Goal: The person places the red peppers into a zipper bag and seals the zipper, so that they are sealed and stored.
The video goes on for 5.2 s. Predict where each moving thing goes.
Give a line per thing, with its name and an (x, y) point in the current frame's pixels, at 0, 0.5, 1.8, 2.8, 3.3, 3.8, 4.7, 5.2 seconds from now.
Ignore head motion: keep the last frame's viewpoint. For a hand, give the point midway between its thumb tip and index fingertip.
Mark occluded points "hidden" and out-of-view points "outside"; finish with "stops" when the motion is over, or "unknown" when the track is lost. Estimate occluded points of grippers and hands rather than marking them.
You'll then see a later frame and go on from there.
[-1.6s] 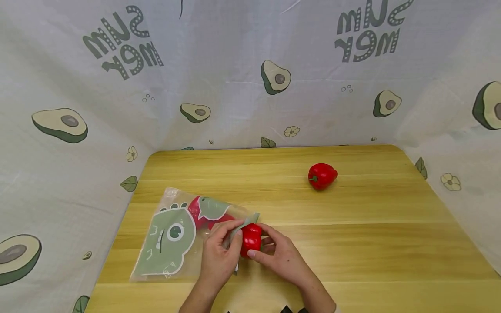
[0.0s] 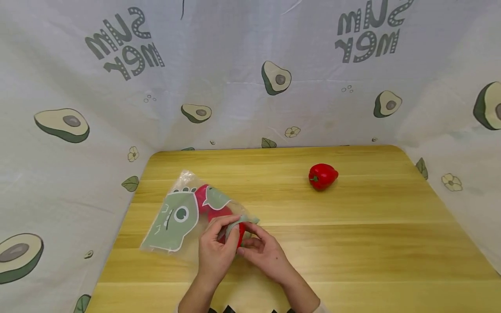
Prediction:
clear zipper bag with green dinosaur print: (196, 218) (218, 211) stops
red bell pepper: (236, 233) (243, 226) hidden hidden hidden hidden (216, 228) (216, 228)
red bell pepper: (323, 176) (323, 176) (323, 176) (323, 176) (323, 176) (321, 175) (318, 180) (314, 185)
left hand: (249, 224) (261, 221) (251, 223) stops
right hand: (248, 237) (258, 233) (283, 224) (328, 193) (338, 180) (335, 175) (333, 179) (332, 184)

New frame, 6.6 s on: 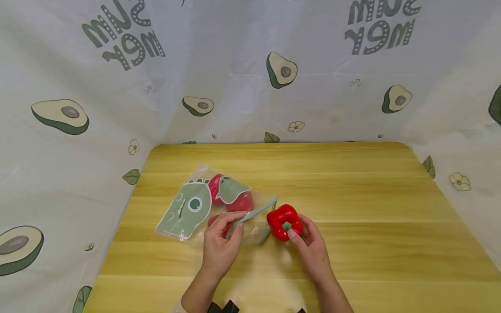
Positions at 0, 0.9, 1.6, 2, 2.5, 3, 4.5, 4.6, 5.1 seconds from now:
red bell pepper: (218, 224) (218, 224) (218, 224) (213, 223) (208, 221) (201, 219) stops
red bell pepper: (284, 223) (260, 228) (254, 230) (249, 231) (243, 229) (227, 217) (230, 222) stops
left hand: (254, 221) (254, 222) (255, 222) (253, 221) (254, 221) (254, 222) (270, 226) (269, 227) (262, 229)
right hand: (300, 222) (275, 229) (268, 228) (262, 227) (255, 226) (249, 223) (279, 246) (276, 250) (269, 265)

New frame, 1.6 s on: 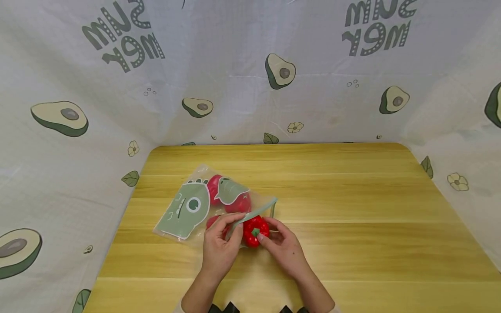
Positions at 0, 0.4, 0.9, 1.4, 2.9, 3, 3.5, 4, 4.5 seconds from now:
red bell pepper: (217, 224) (213, 224) (208, 222) (201, 219) stops
red bell pepper: (254, 230) (249, 231) (243, 229) (227, 217) (230, 222) stops
left hand: (255, 222) (253, 222) (254, 222) (254, 222) (270, 226) (269, 227) (262, 229) (247, 245) (247, 260)
right hand: (268, 228) (262, 227) (255, 226) (249, 224) (279, 247) (276, 251) (269, 265) (257, 270) (254, 257)

